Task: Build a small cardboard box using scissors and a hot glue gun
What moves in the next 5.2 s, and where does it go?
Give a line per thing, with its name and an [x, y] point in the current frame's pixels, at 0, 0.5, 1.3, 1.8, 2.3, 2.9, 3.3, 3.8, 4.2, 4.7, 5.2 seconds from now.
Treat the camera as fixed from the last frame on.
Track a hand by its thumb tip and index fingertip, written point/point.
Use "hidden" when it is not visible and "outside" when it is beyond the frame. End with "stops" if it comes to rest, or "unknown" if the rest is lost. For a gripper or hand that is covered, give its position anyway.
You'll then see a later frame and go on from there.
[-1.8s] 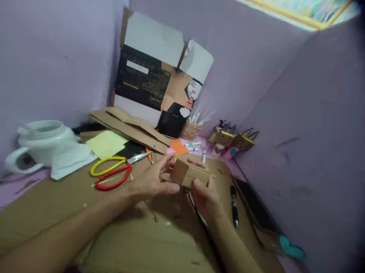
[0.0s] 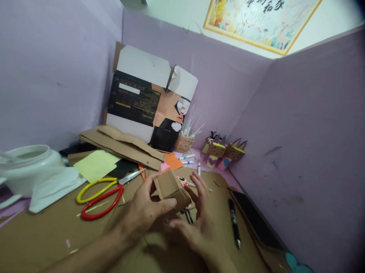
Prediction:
small brown cardboard box: [172, 191] [178, 198] [175, 192] [147, 163] [148, 164] [140, 160] [162, 188] [168, 184] [168, 201] [166, 209] [171, 193]
left hand: [177, 199]/[168, 177] [169, 186]/[172, 185] [173, 188]/[164, 183] [148, 161]/[143, 159] [146, 161]/[140, 162] [139, 159]/[133, 158] [161, 186]/[149, 177] [166, 185]/[153, 188] [168, 193]/[165, 188] [168, 193]/[165, 194] [171, 188]/[162, 187]
right hand: [172, 224]/[192, 177] [179, 215]/[181, 187] [195, 184]/[180, 181] [223, 181]/[222, 174] [221, 184]/[218, 182] [189, 169]/[188, 172] [209, 180]/[217, 205] [189, 188]/[189, 178] [186, 209]/[178, 189] [177, 217]/[173, 195] [176, 197]/[179, 177]

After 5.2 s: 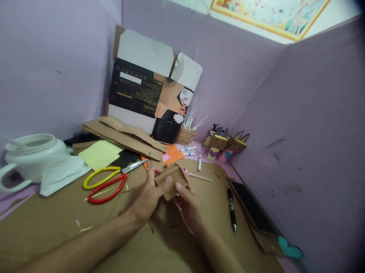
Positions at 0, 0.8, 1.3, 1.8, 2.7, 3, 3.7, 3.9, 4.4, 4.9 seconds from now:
small brown cardboard box: [172, 181] [177, 188] [176, 179] [175, 182] [169, 182] [168, 184] [168, 184] [168, 186] [147, 164] [144, 162]
left hand: [172, 176]/[163, 176] [180, 197]/[171, 172] [178, 181]/[167, 170] [175, 180]/[169, 166] [169, 179]/[157, 172] [170, 186]/[164, 170] [168, 186]/[161, 173] [172, 188]/[167, 169] [144, 153]/[142, 154] [140, 152]/[146, 154]
right hand: [177, 185]/[180, 167] [181, 181]/[179, 168] [179, 183]/[181, 170] [183, 182]/[184, 171] [179, 190]/[179, 176] [179, 192]/[179, 175] [178, 196]/[179, 177] [175, 201]/[178, 179] [203, 176]/[199, 167] [209, 171]/[207, 186]

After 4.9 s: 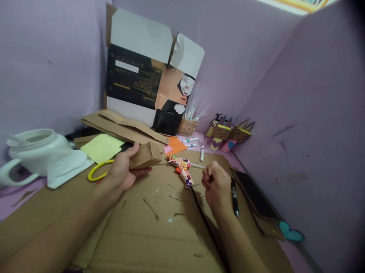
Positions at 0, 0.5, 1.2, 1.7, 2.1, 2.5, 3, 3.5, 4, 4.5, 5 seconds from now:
small brown cardboard box: [146, 155] [159, 171] [183, 176] [172, 179] [170, 181] [169, 188] [170, 190] [173, 192] [166, 178] [180, 176] [176, 175]
left hand: [140, 144]/[147, 146] [159, 159]/[153, 160] [182, 179]/[174, 164] [171, 172]/[172, 161] [175, 177]/[169, 167] [174, 172]/[172, 174] [175, 175]/[173, 175] [176, 176]/[173, 175] [160, 159]/[171, 166] [179, 179]/[176, 162] [178, 189]/[175, 161]
right hand: [212, 161]/[210, 176] [189, 171]/[188, 166] [180, 182]/[183, 161] [191, 171]/[187, 161] [184, 183]/[181, 169] [180, 195]/[177, 177] [177, 195]/[179, 181] [175, 196]/[180, 181] [186, 185]/[179, 164] [181, 186]/[188, 165] [179, 190]/[184, 163]

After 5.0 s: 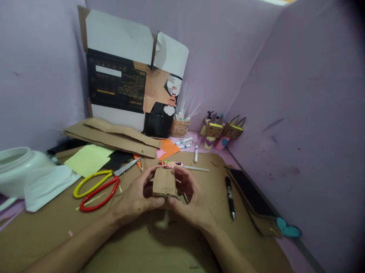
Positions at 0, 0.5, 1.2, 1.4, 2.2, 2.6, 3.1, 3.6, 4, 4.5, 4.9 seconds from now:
small brown cardboard box: [165, 184] [165, 184] [162, 184] [162, 201] [162, 193] [165, 195] [162, 194] [164, 193] [166, 195] [166, 196] [166, 188]
left hand: [166, 200]/[164, 168] [166, 196]/[163, 168] [160, 195]/[162, 163] [161, 209]/[169, 167] [163, 183]/[167, 175] [165, 186]/[169, 176] [164, 181]/[170, 177] [163, 183]/[169, 177] [164, 184]/[169, 178] [166, 190]/[169, 178] [163, 182]/[165, 172]
right hand: [168, 200]/[172, 169] [171, 199]/[171, 183] [164, 204]/[162, 188] [174, 190]/[171, 171] [169, 202]/[171, 184] [169, 197]/[173, 185] [171, 200]/[170, 184] [172, 198]/[171, 182] [172, 197]/[173, 184] [171, 197]/[173, 185] [177, 188]/[179, 168]

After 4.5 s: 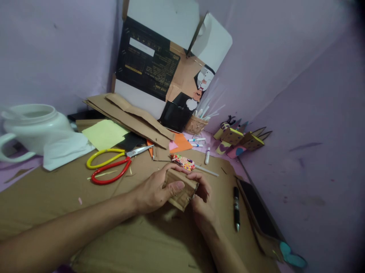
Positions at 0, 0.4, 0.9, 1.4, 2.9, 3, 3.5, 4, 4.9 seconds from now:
small brown cardboard box: [180, 190] [183, 182] [183, 178] [181, 176] [180, 180] [180, 179] [180, 182] [177, 178] [177, 177]
left hand: [185, 184]/[184, 172] [186, 175]/[182, 165] [182, 191]/[182, 163] [175, 186]/[179, 184] [176, 191]/[180, 164] [177, 191]/[181, 164] [177, 192]/[181, 169] [176, 187]/[177, 163] [178, 189]/[177, 166]
right hand: [185, 192]/[188, 180] [196, 185]/[197, 165] [178, 192]/[185, 175] [180, 189]/[183, 188] [174, 189]/[185, 165] [174, 191]/[184, 165] [176, 193]/[184, 167] [191, 190]/[189, 165] [189, 188]/[187, 190]

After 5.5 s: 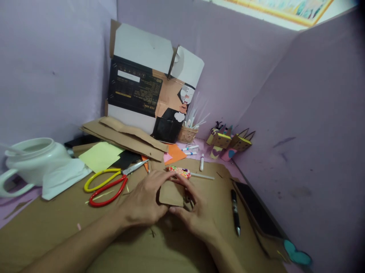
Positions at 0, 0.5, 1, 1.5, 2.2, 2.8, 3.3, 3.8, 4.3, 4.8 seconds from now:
small brown cardboard box: [172, 193] [169, 185] [171, 186] [172, 190] [167, 194] [171, 197] [173, 197] [172, 190] stops
left hand: [168, 199]/[176, 174] [167, 197]/[168, 170] [170, 202]/[167, 165] [173, 205]/[175, 169] [170, 210]/[174, 171] [169, 211]/[177, 180] [171, 208]/[179, 180] [146, 158]/[149, 156] [165, 179]/[172, 175] [162, 195]/[169, 170]
right hand: [170, 206]/[179, 173] [182, 195]/[179, 176] unknown

